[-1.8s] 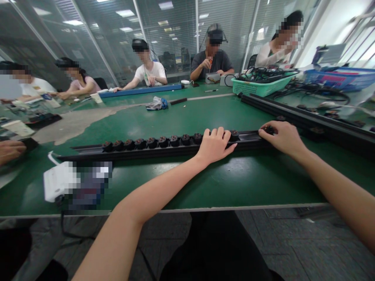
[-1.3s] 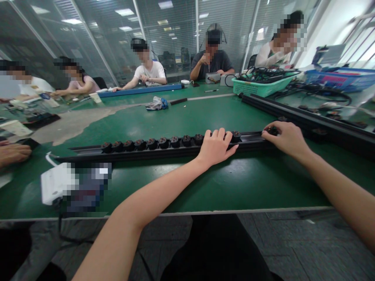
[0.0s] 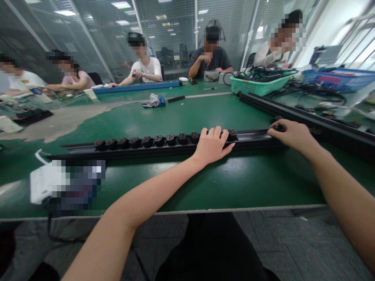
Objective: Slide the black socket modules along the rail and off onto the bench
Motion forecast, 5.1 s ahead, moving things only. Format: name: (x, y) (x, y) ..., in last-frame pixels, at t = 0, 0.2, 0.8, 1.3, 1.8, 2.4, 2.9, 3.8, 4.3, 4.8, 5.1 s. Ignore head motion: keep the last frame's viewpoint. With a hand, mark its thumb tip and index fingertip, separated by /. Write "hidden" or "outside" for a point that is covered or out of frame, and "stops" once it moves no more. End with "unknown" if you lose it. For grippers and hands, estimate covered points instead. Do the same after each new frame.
black round socket module: (279, 127) (281, 127) (284, 127) (285, 127) (290, 126) (298, 128) (301, 129) (303, 138) stops
right hand: (268, 131)/(270, 131) (269, 131)/(270, 131) (271, 130)/(276, 127) (274, 130)/(276, 127) (279, 130)/(282, 125) (287, 131)/(293, 127) (292, 130)/(297, 131) (229, 129)/(229, 134) (230, 132)/(225, 126) (229, 137)/(223, 132) (229, 136)/(224, 133)

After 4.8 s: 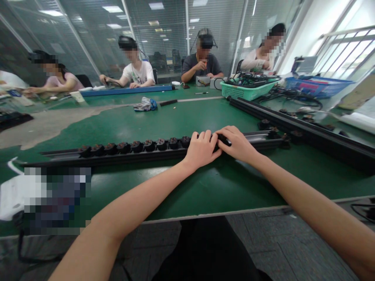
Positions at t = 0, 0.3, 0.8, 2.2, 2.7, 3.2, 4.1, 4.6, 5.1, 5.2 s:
black round socket module: (223, 139) (224, 139) (224, 138) (226, 138) (226, 137) (227, 137) (229, 137) stops
right hand: (219, 141)/(213, 136) (219, 140)/(214, 137) (220, 140)/(215, 137) (222, 139)/(218, 137) (221, 139)/(219, 136) (222, 139)/(218, 135) (221, 138)/(224, 136) stops

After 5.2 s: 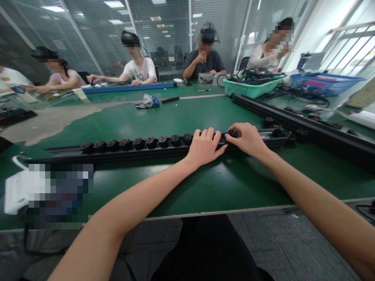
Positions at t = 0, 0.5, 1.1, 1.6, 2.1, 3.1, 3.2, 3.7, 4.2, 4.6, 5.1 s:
black round socket module: (233, 134) (236, 133) (237, 132) (237, 133) (239, 133) (243, 132) (243, 132) (245, 133) (245, 132) (250, 132) (252, 132)
right hand: (226, 135)/(229, 135) (228, 135)/(230, 135) (230, 135)/(233, 135) (230, 135)/(233, 135) (231, 136)/(234, 135) (236, 136)/(239, 133) (236, 136)/(239, 132) (236, 136)/(239, 134) (238, 134)/(243, 130) (242, 134)/(246, 131) (243, 133)/(247, 131)

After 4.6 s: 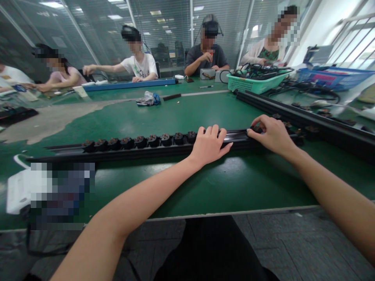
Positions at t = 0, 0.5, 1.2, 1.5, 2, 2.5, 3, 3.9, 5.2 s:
black round socket module: (257, 129) (259, 129) (261, 128) (261, 127) (262, 127) (264, 127) (265, 127) (268, 127) (274, 125)
right hand: (248, 131)/(253, 128) (250, 131)/(254, 128) (251, 130)/(255, 129) (251, 131)/(255, 129) (251, 130)/(255, 129) (253, 129)/(257, 130) (254, 130)/(258, 130) (257, 129)/(262, 128) (263, 128)/(275, 128)

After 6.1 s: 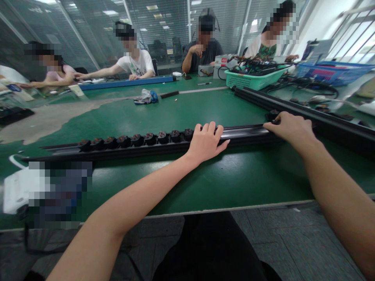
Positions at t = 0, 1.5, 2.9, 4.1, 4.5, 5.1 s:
black round socket module: (276, 121) (282, 121) (291, 120) hidden hidden hidden
right hand: (264, 124)/(275, 123) (269, 124)/(280, 123) (277, 120)/(286, 122) unknown

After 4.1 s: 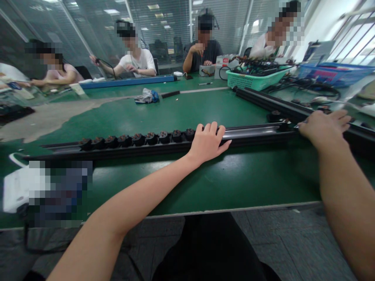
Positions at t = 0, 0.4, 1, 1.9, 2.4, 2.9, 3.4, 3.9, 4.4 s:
left hand: (230, 141)/(221, 130) (230, 141)/(221, 130) (230, 141)/(220, 130) (225, 140)/(217, 121) (220, 143)/(204, 131) (212, 143)/(206, 128) stops

